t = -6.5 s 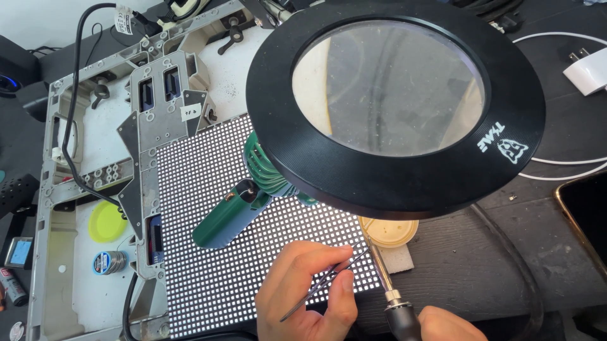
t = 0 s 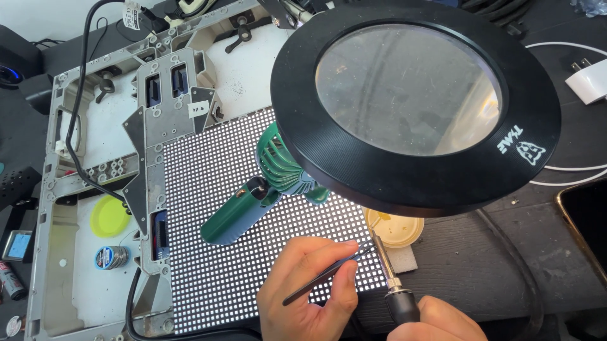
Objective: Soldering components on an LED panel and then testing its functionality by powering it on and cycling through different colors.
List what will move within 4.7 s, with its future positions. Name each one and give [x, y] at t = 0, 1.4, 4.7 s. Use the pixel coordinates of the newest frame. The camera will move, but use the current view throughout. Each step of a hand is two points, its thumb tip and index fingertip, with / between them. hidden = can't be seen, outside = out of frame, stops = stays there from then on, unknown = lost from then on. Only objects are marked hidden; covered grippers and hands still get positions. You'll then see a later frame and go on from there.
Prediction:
soldering iron with black handle: [396, 290] [391, 274] hidden
right hand: [403, 325]/outside [388, 317]/[388, 327] unknown

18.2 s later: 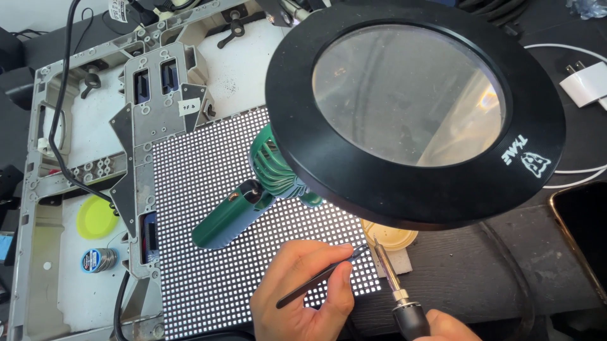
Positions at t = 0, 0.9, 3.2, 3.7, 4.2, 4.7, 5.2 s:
soldering iron with black handle: [403, 302] [397, 294] hidden hidden [388, 279] stops
left hand: [345, 265]/[350, 252] [343, 262]/[348, 249] [333, 264]/[338, 251] stops
right hand: outside [353, 325]/[355, 322] unknown

